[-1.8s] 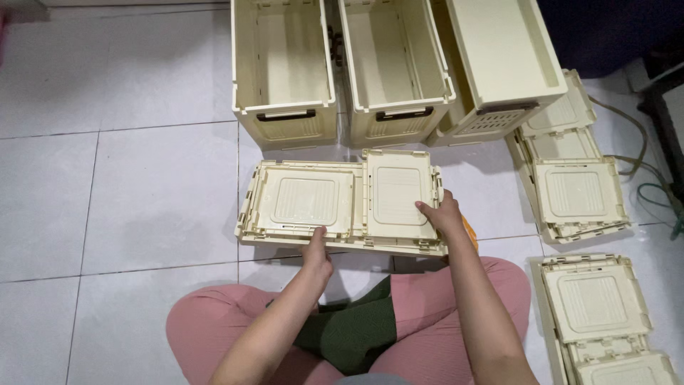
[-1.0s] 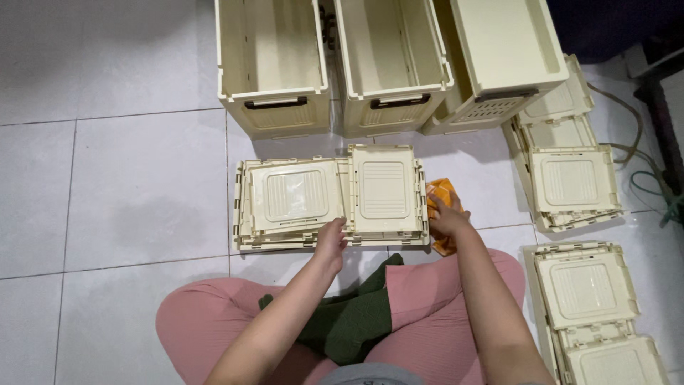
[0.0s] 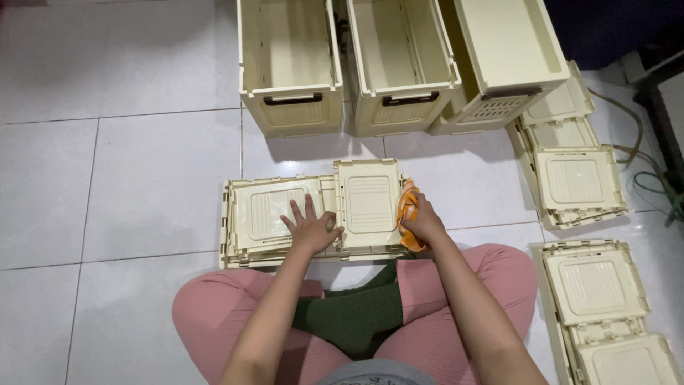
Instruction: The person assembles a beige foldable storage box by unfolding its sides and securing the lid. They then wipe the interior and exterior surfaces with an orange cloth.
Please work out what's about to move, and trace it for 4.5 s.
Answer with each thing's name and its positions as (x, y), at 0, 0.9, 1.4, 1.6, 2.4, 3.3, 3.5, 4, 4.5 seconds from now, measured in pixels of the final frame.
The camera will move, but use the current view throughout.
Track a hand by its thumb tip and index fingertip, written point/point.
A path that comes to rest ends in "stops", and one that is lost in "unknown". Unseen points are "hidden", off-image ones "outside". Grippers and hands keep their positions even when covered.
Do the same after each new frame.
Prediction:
orange cloth: (408, 216) (360, 185) (377, 183) (379, 185) (356, 210) (369, 182) (379, 187) (352, 180) (363, 215)
left hand: (343, 231)/(334, 217) (332, 204)/(330, 186) stops
right hand: (401, 223)/(414, 192) (346, 193)/(343, 171) (367, 185)/(370, 167) (371, 183)/(375, 166) (346, 219)/(340, 199) (363, 181)/(364, 169) (381, 177)/(381, 168) (335, 180)/(336, 170) (345, 227)/(340, 214)

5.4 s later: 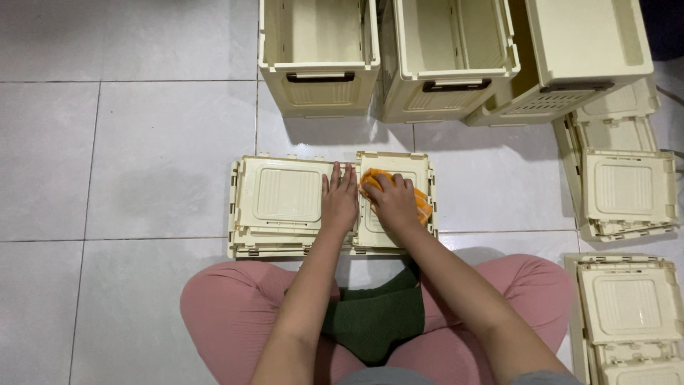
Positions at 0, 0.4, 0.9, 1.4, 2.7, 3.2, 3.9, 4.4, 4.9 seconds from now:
orange cloth: (398, 195) (400, 224) (423, 231) (413, 230) (409, 205) (409, 205) (382, 201) (379, 197) (383, 201)
right hand: (371, 200)/(364, 184) (373, 233)/(364, 224) (403, 245)/(390, 240) (388, 240)/(381, 236) (394, 195)/(390, 187) (394, 203)/(397, 185) (369, 192)/(377, 179) (363, 188)/(360, 174) (365, 205)/(360, 193)

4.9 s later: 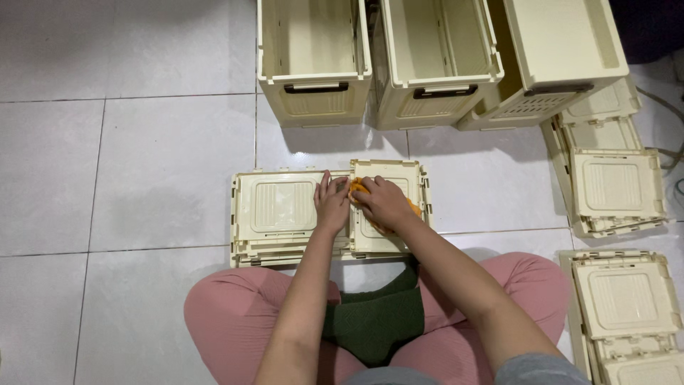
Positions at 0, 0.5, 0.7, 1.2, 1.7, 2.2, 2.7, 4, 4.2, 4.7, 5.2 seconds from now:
beige end panel with dark handle: (387, 205) (387, 205) (387, 205) (387, 205) (387, 205) (387, 205) (387, 205) (360, 206) (356, 210) (375, 223) (364, 218)
orange cloth: (378, 202) (388, 226) (389, 224) (383, 196) (385, 210) (395, 230) (399, 241) (383, 269) (385, 270) (413, 269) (400, 275)
left hand: (345, 198)/(351, 182) (350, 198)/(350, 183) (350, 199)/(350, 185) (348, 201)/(351, 186) (349, 199)/(352, 187) (349, 199)/(352, 186) (352, 198)/(351, 180) (337, 216)/(333, 210) (332, 225)/(328, 217) (352, 237)/(347, 224) (342, 227)/(341, 222)
right hand: (362, 207)/(356, 195) (361, 240)/(356, 230) (364, 240)/(357, 229) (369, 186)/(364, 172) (366, 208)/(359, 193) (371, 245)/(364, 234) (402, 247)/(391, 244) (380, 253)/(387, 242) (378, 255)/(386, 245) (412, 235)/(416, 228) (392, 243)/(398, 235)

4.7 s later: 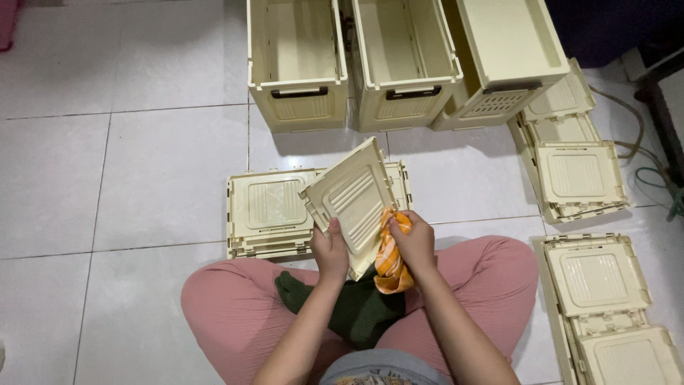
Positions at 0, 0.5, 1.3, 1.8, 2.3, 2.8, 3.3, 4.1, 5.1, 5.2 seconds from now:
beige end panel with dark handle: (353, 205) (344, 204) (360, 214) (374, 230) (375, 241) (383, 247) (385, 246) (382, 246) (328, 205) (330, 204)
orange cloth: (392, 252) (380, 256) (369, 254) (370, 253) (391, 245) (368, 237) (401, 235) (398, 234) (369, 253) (370, 249)
left hand: (332, 220)/(330, 211) (325, 213)/(326, 211) (335, 222)/(337, 218) (350, 227)/(350, 226) (356, 232)/(354, 230) (358, 239)/(354, 235) (364, 234)/(359, 230) (360, 236)/(355, 232) (310, 216)/(306, 210) (312, 215)/(309, 210)
right hand: (390, 220)/(394, 215) (371, 227)/(377, 221) (357, 224)/(363, 219) (359, 219)/(365, 214) (387, 205)/(395, 205) (352, 205)/(363, 202) (400, 197)/(411, 198) (401, 200)/(405, 196) (366, 232)/(371, 213) (369, 225)/(374, 206)

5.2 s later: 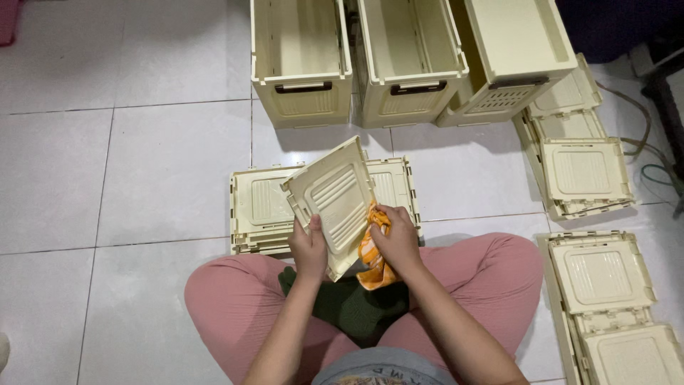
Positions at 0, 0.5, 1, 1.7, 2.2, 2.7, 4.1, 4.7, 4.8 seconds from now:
beige end panel with dark handle: (336, 204) (370, 236) (333, 205) (331, 196) (330, 196) (332, 197) (355, 213) (365, 215) (367, 216)
orange cloth: (375, 249) (387, 213) (377, 258) (366, 276) (373, 255) (370, 267) (379, 222) (360, 241) (361, 236)
left hand: (317, 215)/(314, 210) (349, 237)/(346, 231) (317, 215)/(314, 211) (313, 211)/(311, 211) (311, 214)/(310, 212) (315, 218)/(310, 214) (323, 226)/(340, 222) (331, 226)/(347, 225) (332, 223)/(347, 226)
right hand: (374, 224)/(379, 206) (395, 186)/(401, 172) (375, 235)/(377, 219) (356, 265)/(350, 250) (366, 244)/(362, 233) (360, 272)/(349, 258) (375, 213)/(374, 193) (347, 235)/(341, 218) (350, 229)/(346, 212)

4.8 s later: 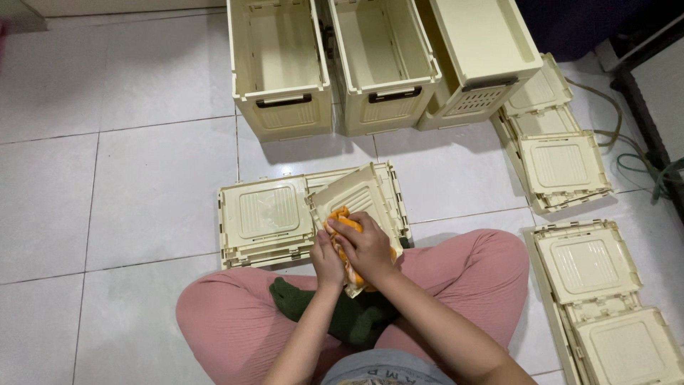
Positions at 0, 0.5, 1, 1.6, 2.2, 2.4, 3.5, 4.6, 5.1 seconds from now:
beige end panel with dark handle: (355, 222) (365, 240) (370, 243) (373, 244) (375, 244) (376, 243) (356, 227) (342, 230) (356, 233)
orange cloth: (348, 243) (383, 231) (358, 230) (383, 231) (376, 227) (385, 226) (357, 260) (415, 264) (402, 225)
left hand: (321, 232)/(337, 234) (339, 235)/(350, 248) (340, 231)/(351, 238) (346, 231)/(354, 240) (349, 229)/(355, 240) (347, 233)/(354, 244) (317, 229)/(334, 225) (281, 218)/(287, 214) (314, 231)/(325, 230)
right hand: (337, 237)/(332, 220) (380, 198)/(380, 189) (345, 212)/(349, 201) (379, 195)/(382, 190) (370, 198)/(374, 190) (382, 195)/(385, 189) (346, 269)/(345, 255) (399, 243)/(395, 229) (405, 201)/(411, 192)

